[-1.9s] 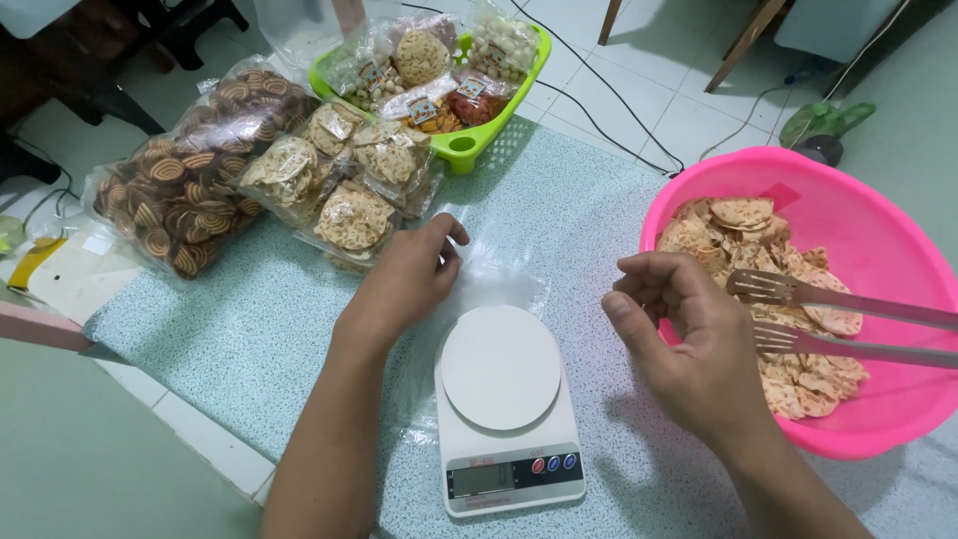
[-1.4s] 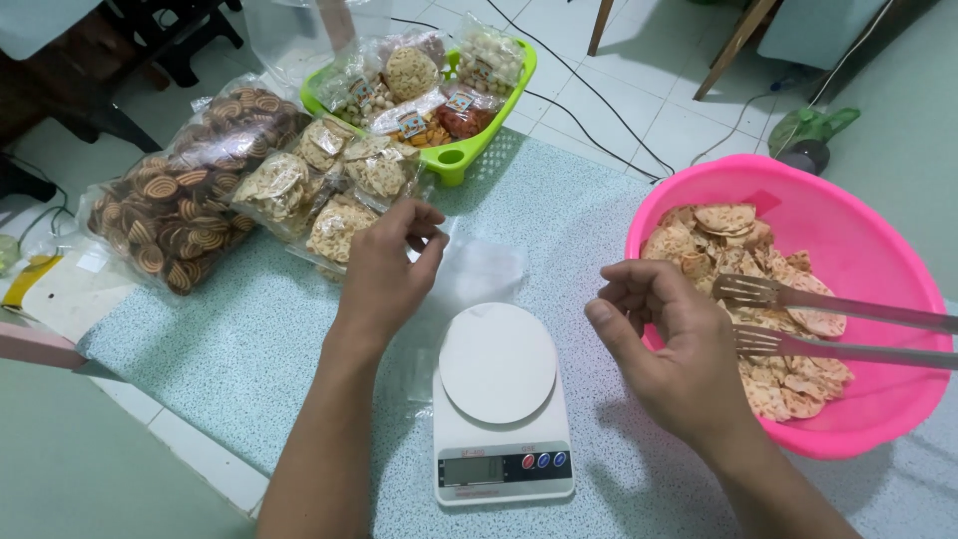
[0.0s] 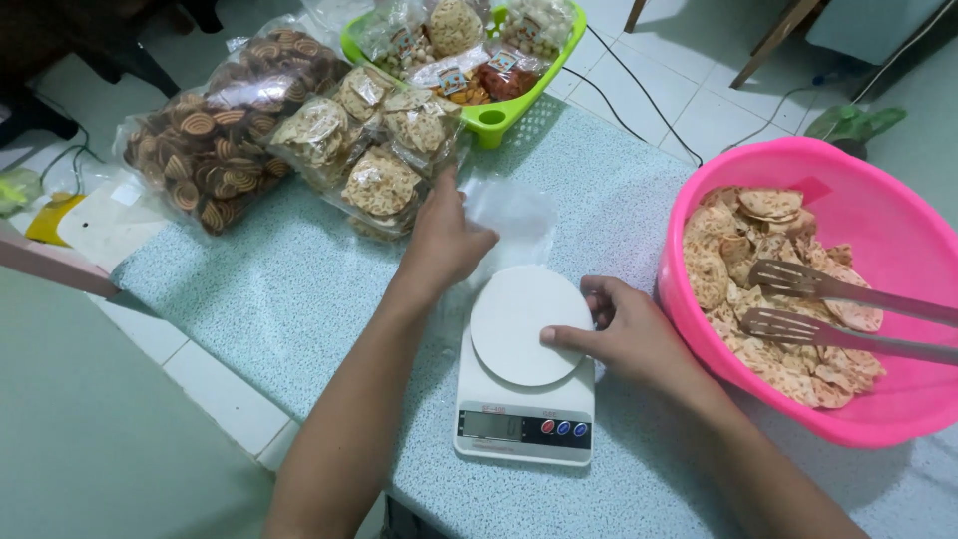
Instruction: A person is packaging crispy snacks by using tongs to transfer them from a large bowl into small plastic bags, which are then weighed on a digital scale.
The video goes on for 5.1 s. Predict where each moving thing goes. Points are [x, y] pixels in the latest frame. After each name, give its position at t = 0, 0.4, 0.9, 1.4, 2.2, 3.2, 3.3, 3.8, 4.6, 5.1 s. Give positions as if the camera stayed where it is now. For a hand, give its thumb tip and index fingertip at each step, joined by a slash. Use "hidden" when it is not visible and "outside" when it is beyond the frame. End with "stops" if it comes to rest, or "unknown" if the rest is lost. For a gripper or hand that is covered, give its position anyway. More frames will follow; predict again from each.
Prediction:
white digital kitchen scale: [527, 364] [533, 365] [536, 395] [537, 394] [541, 419] stops
small clear plastic bag: hidden [506, 275] outside hidden hidden [660, 233] [661, 224] [658, 270] [663, 262] [624, 256]
left hand: [493, 238]/[453, 171] [495, 246]/[489, 214] [506, 238]/[510, 213] [514, 238]/[510, 235] [545, 231]/[542, 219] [518, 188]/[550, 241] [539, 173]/[586, 209] [576, 246]/[623, 226] [669, 272]/[658, 262] [636, 270]/[631, 245]
right hand: [544, 340]/[581, 293] [560, 355]/[562, 293] [546, 348]/[562, 299] [546, 354]/[564, 312] [554, 344]/[566, 305] [799, 248]/[808, 244] [797, 238]/[805, 230] [745, 231]/[759, 230] [685, 255]/[675, 260] [652, 278]/[665, 262]

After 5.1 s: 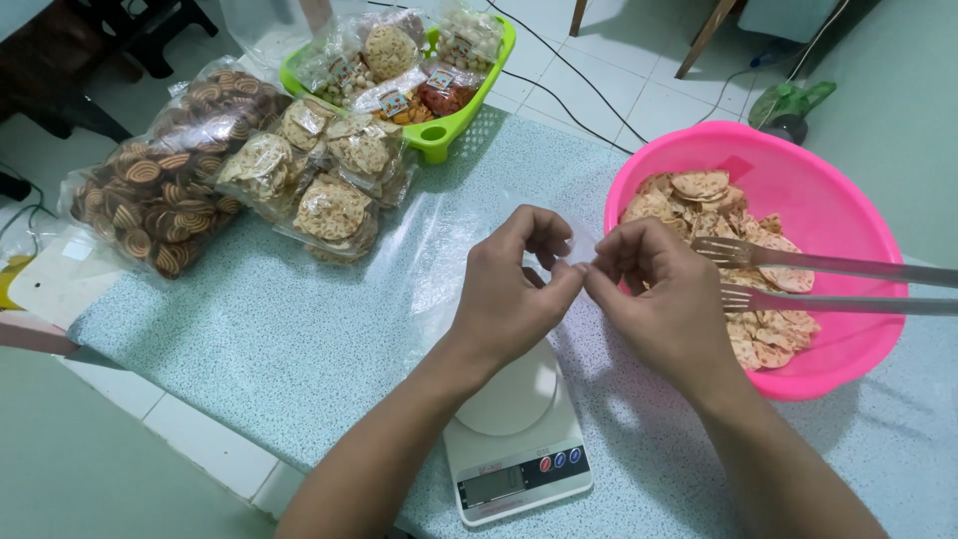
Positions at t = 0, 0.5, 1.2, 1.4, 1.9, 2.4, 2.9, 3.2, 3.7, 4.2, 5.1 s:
small clear plastic bag: [572, 252] [545, 203] [564, 231] [555, 227] [572, 213] [563, 224] [574, 199] [606, 186] [578, 246] [599, 214] [563, 231]
left hand: [574, 264]/[566, 241] [566, 228]/[537, 237] [569, 278]/[551, 277] [573, 242]/[541, 238] [560, 237]/[522, 252] [549, 277]/[543, 265] [564, 241]/[531, 261] [574, 238]/[578, 234] [574, 276]/[558, 285] [575, 253]/[569, 247] [579, 265]/[510, 218]
right hand: [589, 270]/[599, 253] [580, 258]/[596, 249] [598, 272]/[600, 230] [579, 282]/[598, 235] [583, 255]/[609, 237] [593, 270]/[582, 241] [612, 258]/[624, 245] [593, 247]/[591, 233] [599, 264]/[615, 259] [586, 260]/[590, 248] [645, 250]/[638, 276]

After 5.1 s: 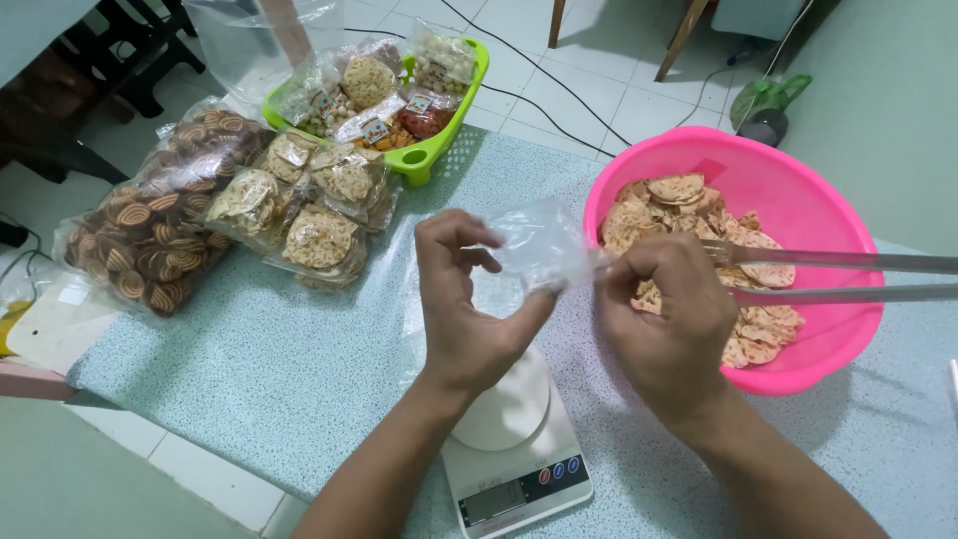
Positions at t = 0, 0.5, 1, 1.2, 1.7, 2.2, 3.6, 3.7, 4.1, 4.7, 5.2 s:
small clear plastic bag: [539, 247] [544, 273] [506, 249] [506, 244] [499, 249] [501, 260] [528, 285] [533, 292] [515, 257] [502, 255] [490, 268]
metal tongs: [823, 277] [823, 277] [853, 285] [849, 243] [851, 157] [791, 176] [739, 196] [773, 189] [895, 144] [865, 148] [854, 154]
round crispy chip: hidden [626, 268] [626, 268] [626, 268] [626, 268] [626, 268] [516, 287] [524, 296] [512, 266] [503, 266] [486, 283]
left hand: [556, 279]/[486, 238] [533, 281]/[514, 246] [473, 220]/[487, 228] [466, 217]/[468, 224] [487, 235]/[463, 231] [491, 243]/[476, 229] [545, 298]/[531, 260] [548, 295]/[530, 270] [507, 256]/[490, 240] [487, 236]/[479, 248] [477, 242]/[468, 255]
right hand: [621, 259]/[615, 285] [659, 311]/[653, 252] [927, 311]/outside [928, 230]/outside [819, 160]/[829, 154] [789, 164]/[790, 173] [727, 206]/[706, 191] [754, 207]/[731, 191] outside [843, 135]/[886, 133] [835, 145]/[849, 153]

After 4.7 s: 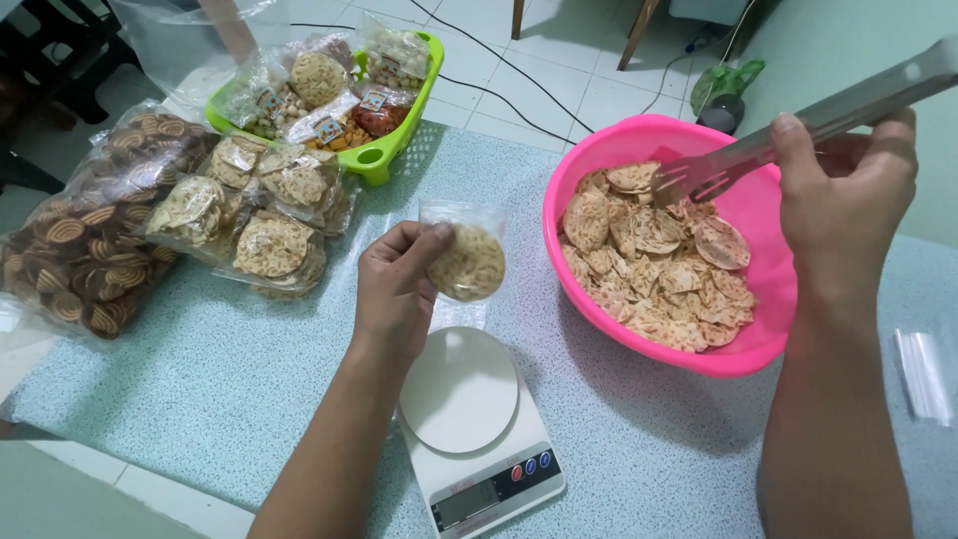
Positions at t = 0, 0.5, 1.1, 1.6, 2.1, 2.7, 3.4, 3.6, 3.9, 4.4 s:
small clear plastic bag: [463, 252] [451, 265] [456, 258] [462, 262] [469, 262] [460, 239] [483, 263] [495, 271] [490, 272] [502, 299]
metal tongs: [808, 127] [799, 134] [801, 124] [781, 135] [780, 139] [771, 144] [782, 134] [749, 154] [730, 167] [700, 197]
round crispy chip: [465, 262] [450, 280] [456, 270] [461, 274] [468, 273] [463, 249] [481, 278] [492, 286] [488, 287] [478, 310]
round crispy chip: hidden hidden hidden hidden hidden hidden [590, 169] [528, 193] [495, 228] [492, 309]
left hand: [445, 232]/[438, 245] [436, 239]/[427, 253] [437, 233]/[445, 225] [441, 234]/[451, 223] [448, 236]/[459, 223] [461, 244]/[445, 203] [466, 246]/[472, 245] [484, 257]/[485, 243] [482, 258]/[489, 233] [520, 330]/[537, 271]
right hand: [788, 116]/[827, 112] [781, 126]/[795, 133] [822, 107]/[863, 89] [729, 148]/[779, 122] [788, 119]/[841, 105] [741, 139]/[770, 138] [853, 108]/[859, 98] [807, 137]/[818, 112] [743, 164]/[750, 133] [658, 232]/[663, 181]

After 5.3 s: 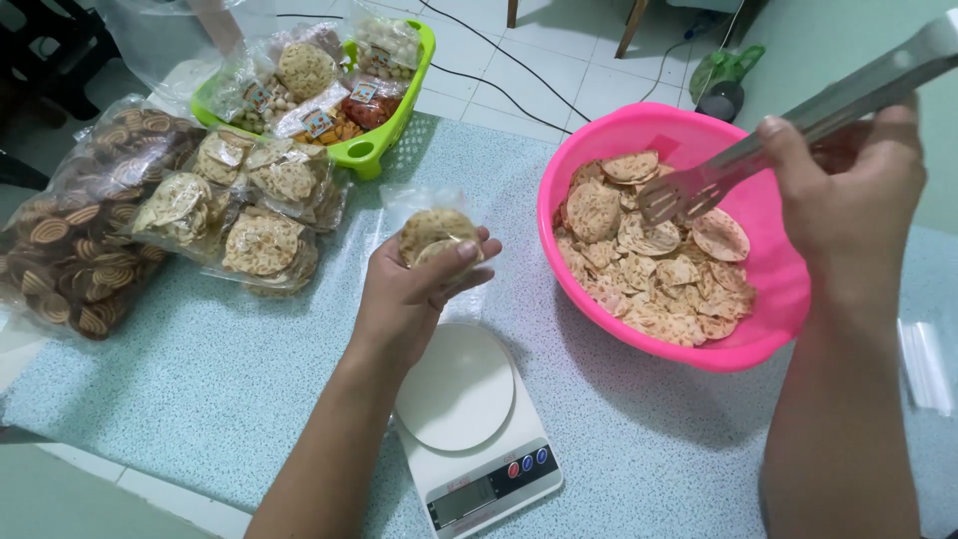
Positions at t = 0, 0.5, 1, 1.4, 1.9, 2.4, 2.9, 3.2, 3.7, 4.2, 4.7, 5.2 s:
small clear plastic bag: [434, 232] [438, 233] [430, 222] [453, 214] [447, 223] [445, 224] [448, 230] [449, 231] [457, 241] [482, 253] [475, 250] [459, 251]
metal tongs: [801, 127] [807, 119] [794, 116] [791, 117] [775, 130] [808, 135] [802, 139] [801, 135] [808, 108] [760, 139] [733, 156] [715, 167]
round crispy chip: [437, 237] [440, 236] [436, 223] [452, 215] [446, 225] [443, 228] [447, 231] [448, 234] [454, 243] [479, 262] [472, 259] [450, 266]
round crispy chip: [445, 260] [449, 260] [443, 244] [439, 239] [429, 247] [429, 249] [431, 252] [430, 255] [439, 262] [460, 277] [453, 275] [436, 281]
speckled crispy chip: hidden hidden hidden hidden hidden [609, 176] [609, 176] [611, 164] [622, 118] [547, 185] [502, 201] [497, 295]
left hand: [474, 249]/[467, 227] [476, 253]/[473, 235] [452, 250]/[433, 211] [447, 237]/[439, 213] [447, 232]/[431, 214] [446, 233]/[433, 215] [450, 235]/[437, 220] [450, 237]/[436, 218] [449, 238]/[447, 227] [469, 269]/[462, 236] [460, 269]/[457, 233] [443, 268]/[442, 233]
right hand: [772, 119]/[822, 116] [796, 102]/[835, 93] [777, 107]/[825, 91] [792, 106]/[843, 68] [749, 132]/[757, 108] [806, 106]/[836, 106] [785, 112]/[839, 113] [802, 118]/[850, 109] [882, 101]/[917, 80] [846, 118]/[834, 84] [773, 141]/[765, 106] [764, 156]/[758, 104]

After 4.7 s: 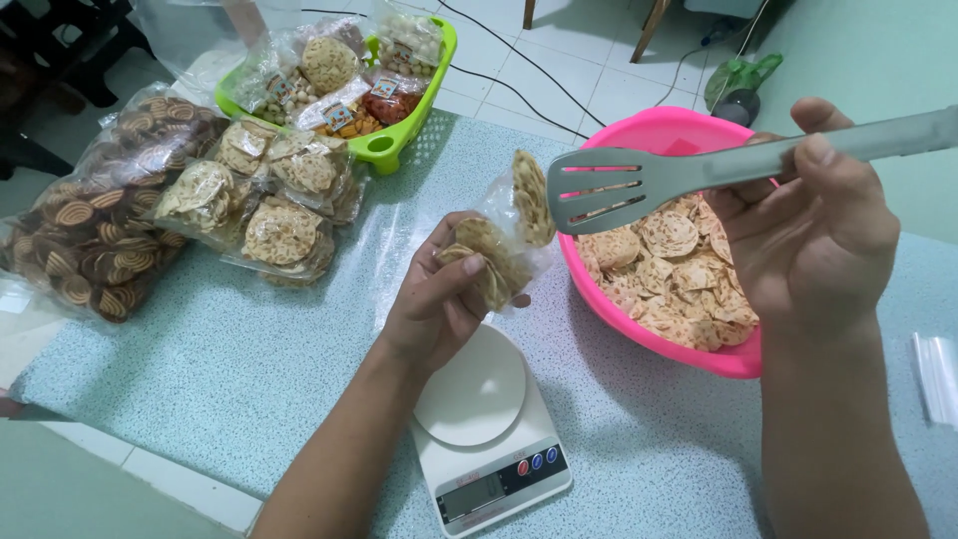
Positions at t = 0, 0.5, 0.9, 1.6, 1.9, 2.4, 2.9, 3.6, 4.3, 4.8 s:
small clear plastic bag: [497, 247] [481, 247] [407, 206] [399, 208] [380, 201] [420, 217] [423, 215] [428, 220] stops
metal tongs: [763, 162] [744, 172] [649, 235] [549, 207] [733, 149] [873, 166] [888, 167] [906, 157] [883, 156] [895, 141]
round crispy chip: [494, 256] [472, 262] [406, 218] [400, 218] [379, 211] [418, 226] [419, 228] [424, 231] stops
round crispy chip: [474, 271] [457, 276] [396, 236] [390, 237] [370, 230] [407, 244] [409, 244] [414, 248] stops
speckled crispy chip: [530, 198] [521, 291] [521, 291] [490, 284] [521, 207] [720, 182] hidden hidden hidden hidden
left hand: [482, 265]/[479, 230] [466, 263]/[465, 229] [397, 213]/[396, 174] [392, 210]/[394, 186] [366, 205]/[371, 166] [411, 217]/[413, 196] [409, 220]/[408, 201] [417, 222]/[416, 200] stops
right hand: [806, 148]/[798, 112] [797, 161]/[792, 110] [598, 288]/[621, 174] [533, 250]/[544, 189] [735, 182]/[803, 61] [900, 150]/outside [863, 163]/outside [939, 139]/outside [849, 146]/[946, 140] [917, 121]/outside

